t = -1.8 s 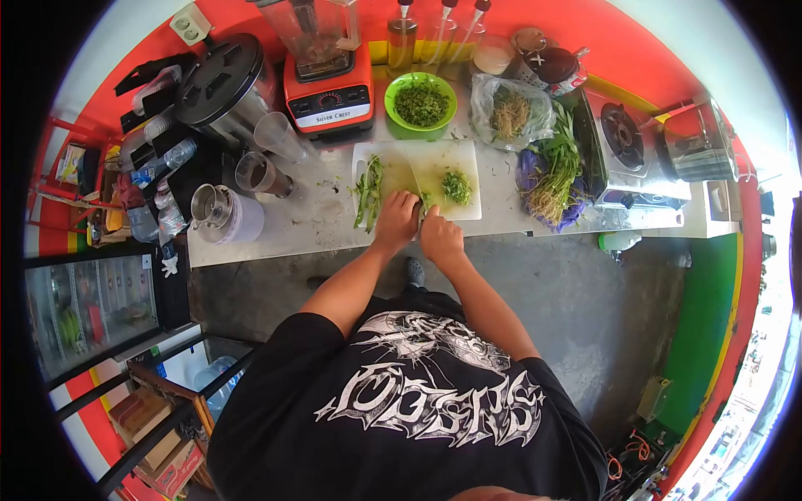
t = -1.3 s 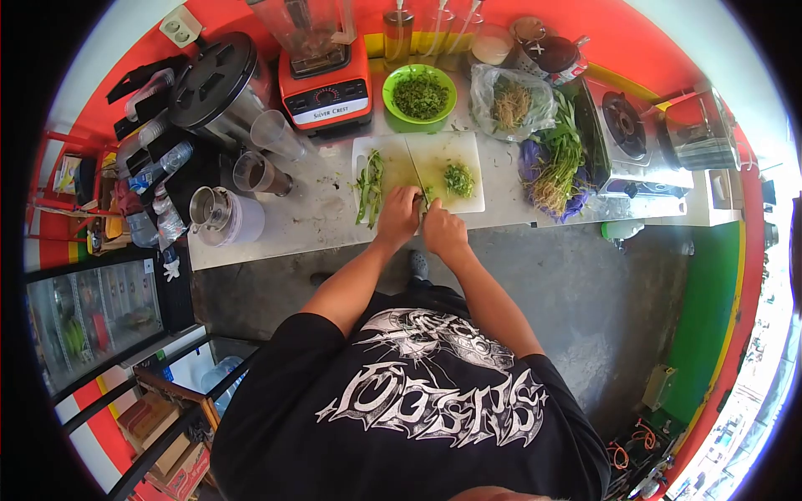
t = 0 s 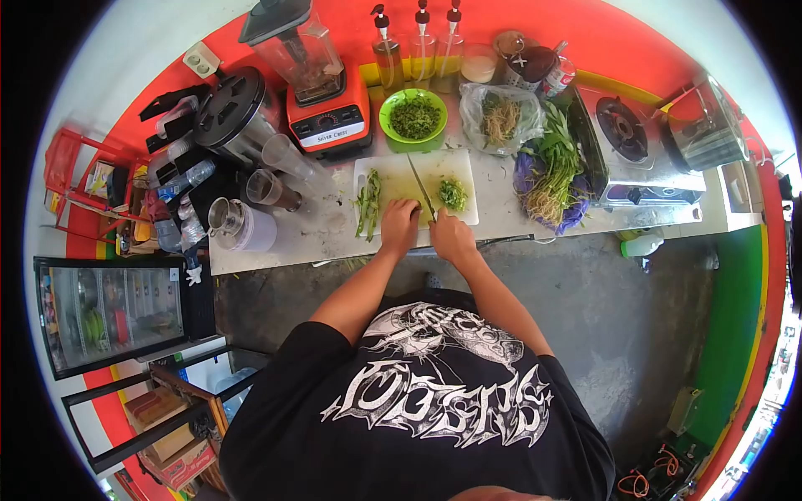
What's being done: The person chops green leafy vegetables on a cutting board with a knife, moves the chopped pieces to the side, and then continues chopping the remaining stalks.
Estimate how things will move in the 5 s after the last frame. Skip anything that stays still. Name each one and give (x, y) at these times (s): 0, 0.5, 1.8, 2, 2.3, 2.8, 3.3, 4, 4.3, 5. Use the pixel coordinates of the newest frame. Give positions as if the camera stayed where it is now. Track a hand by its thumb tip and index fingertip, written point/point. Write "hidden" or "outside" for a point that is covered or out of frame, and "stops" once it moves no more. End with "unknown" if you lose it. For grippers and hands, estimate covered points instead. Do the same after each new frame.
kitchen knife: (422, 190) (417, 202) (413, 200) (411, 197) (411, 199) (408, 201) (408, 202) (407, 205) stops
left hand: (420, 209)/(418, 206) (413, 209)/(413, 203) (407, 210)/(409, 207) (408, 212)/(409, 207) (409, 213)/(410, 210) (407, 214)/(408, 211) (409, 214)/(407, 210) (404, 217)/(405, 214) stops
right hand: (432, 220)/(444, 218) (431, 238)/(442, 235) (425, 238)/(436, 230) (428, 234)/(437, 226) (429, 236)/(436, 228) (424, 235)/(432, 228) (427, 237)/(433, 230) (424, 237)/(431, 230) stops

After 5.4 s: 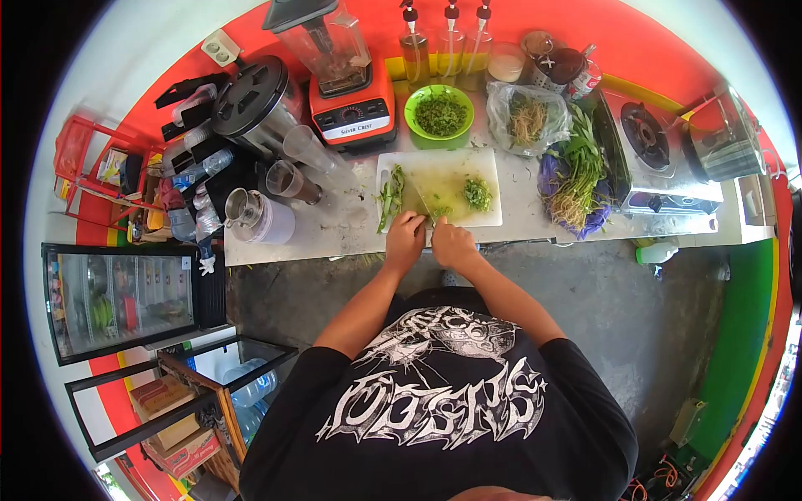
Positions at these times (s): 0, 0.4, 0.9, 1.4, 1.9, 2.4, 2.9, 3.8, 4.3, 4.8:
kitchen knife: (424, 204) (421, 200) (459, 190) (426, 202) (420, 197) (422, 193) (423, 201) stops
left hand: (423, 220)/(424, 215) (423, 219)/(421, 215) (422, 218)/(419, 214) (417, 220)/(416, 213) (415, 225)/(417, 216) (408, 225)/(413, 215) stops
right hand: (439, 235)/(446, 227) (432, 234)/(442, 228) (462, 224)/(475, 223) (435, 232)/(450, 228) (425, 234)/(438, 231) (428, 228)/(441, 227) (429, 237)/(442, 236) stops

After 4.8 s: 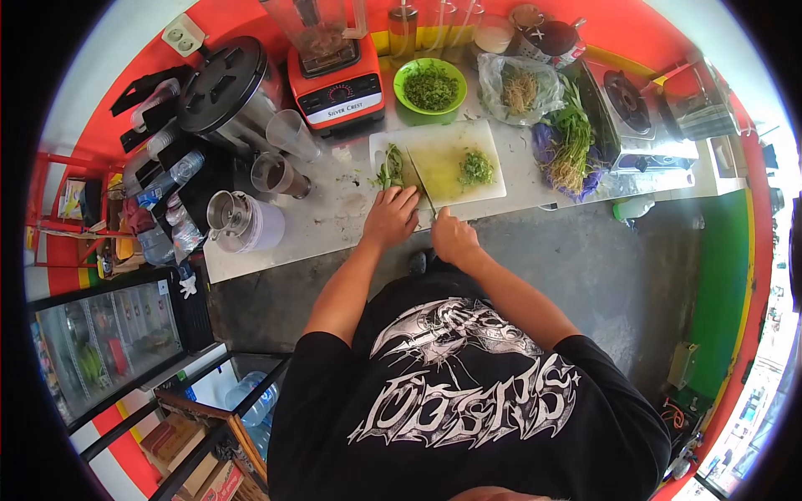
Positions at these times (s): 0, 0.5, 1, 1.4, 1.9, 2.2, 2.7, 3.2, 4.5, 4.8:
kitchen knife: (421, 182) (421, 183) (420, 182) (422, 187) (421, 187) (417, 180) (418, 175) (420, 184) (472, 169) (473, 168)
pile of leafy green stalks: (388, 169) (391, 170) (390, 171) (391, 171) (393, 170) (393, 169) (398, 169) (390, 171) (408, 172) (408, 172)
few thin green stalks: hidden hidden hidden hidden hidden hidden hidden hidden (443, 162) (427, 178)
left hand: (415, 210)/(417, 192) (415, 210)/(417, 193) (414, 208)/(417, 191) (413, 209)/(415, 191) (413, 208)/(413, 195) (413, 209)/(413, 193) (406, 201)/(401, 179) (388, 186)/(379, 177) (432, 173)/(429, 167) (414, 193)/(416, 182)
right hand: (434, 222)/(446, 218) (434, 222)/(444, 218) (439, 224)/(447, 216) (439, 226)/(446, 221) (435, 228)/(443, 221) (434, 218)/(441, 211) (428, 213)/(437, 210) (425, 221)/(437, 216) (480, 204)/(489, 205) (479, 203)/(488, 203)

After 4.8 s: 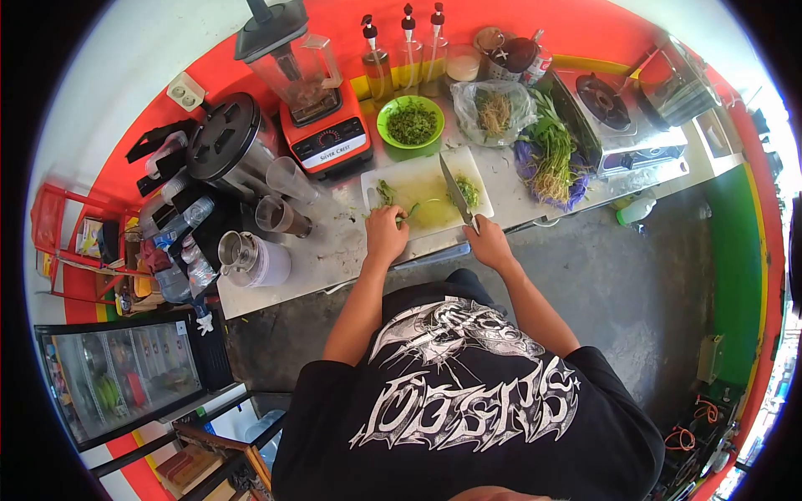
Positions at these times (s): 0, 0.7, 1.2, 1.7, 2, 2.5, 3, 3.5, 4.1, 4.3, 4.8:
kitchen knife: (456, 193) (447, 208) (448, 208) (442, 200) (440, 197) (434, 195) (430, 191) (428, 190) (428, 194) (427, 192) (441, 190)
few thin green stalks: (415, 208) hidden hidden hidden hidden hidden (439, 216) stops
left hand: (404, 223)/(405, 213) (430, 214)/(428, 199) (429, 222)/(433, 208) (430, 220)/(433, 207) (430, 220)/(433, 206) (431, 221)/(433, 207) (432, 220)/(434, 208) stops
right hand: (466, 225)/(475, 224) (462, 235)/(473, 236) (464, 237)/(475, 234) (456, 231)/(468, 228) (453, 225)/(465, 222) (446, 227)/(458, 223) (444, 223)/(455, 218) (441, 223)/(452, 216) (444, 230)/(454, 225) (442, 225)/(452, 219) (449, 223)/(460, 221)

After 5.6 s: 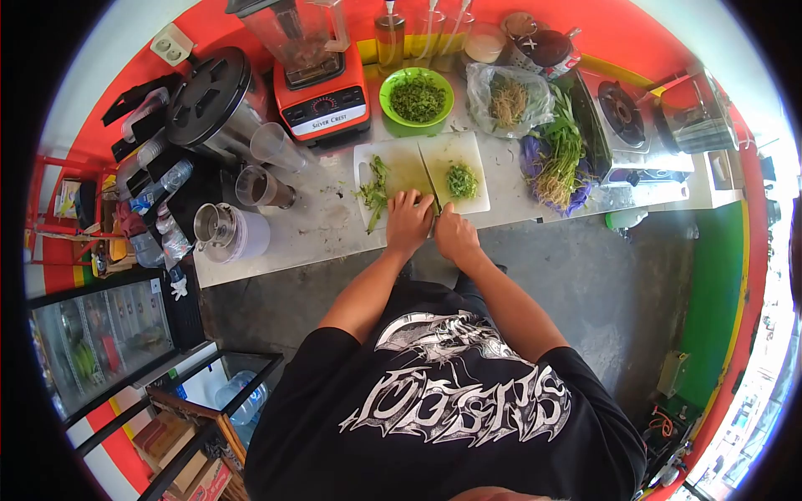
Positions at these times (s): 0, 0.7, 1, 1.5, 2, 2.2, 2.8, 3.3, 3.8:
kitchen knife: (430, 179) (431, 191) (429, 183) (442, 186) (449, 179) (449, 183) (437, 187) (435, 189) (427, 183)
few thin green stalks: (435, 207) (434, 210) (433, 211) (428, 214) (423, 218) (422, 209) hidden hidden hidden
right hand: (440, 218)/(450, 216) (445, 233)/(451, 227) (442, 228)/(448, 220) (454, 218)/(464, 215) (462, 212)/(471, 207) (466, 215)/(473, 207) (455, 221)/(461, 216) (455, 222)/(460, 213) (444, 216)/(457, 209)

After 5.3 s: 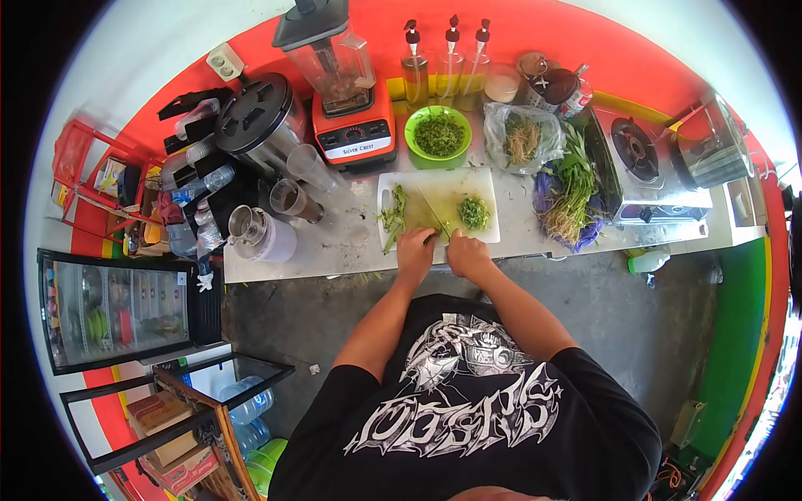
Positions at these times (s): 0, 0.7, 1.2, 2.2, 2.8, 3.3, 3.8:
kitchen knife: (437, 219) (434, 218) (433, 220) (424, 216) (461, 204) (448, 215) (443, 209)
right hand: (448, 248)/(461, 241) (448, 248)/(460, 242) (450, 255)/(459, 247) (444, 252)/(449, 243) (466, 236)/(476, 238) (455, 246)/(464, 250) (456, 245)/(461, 241)

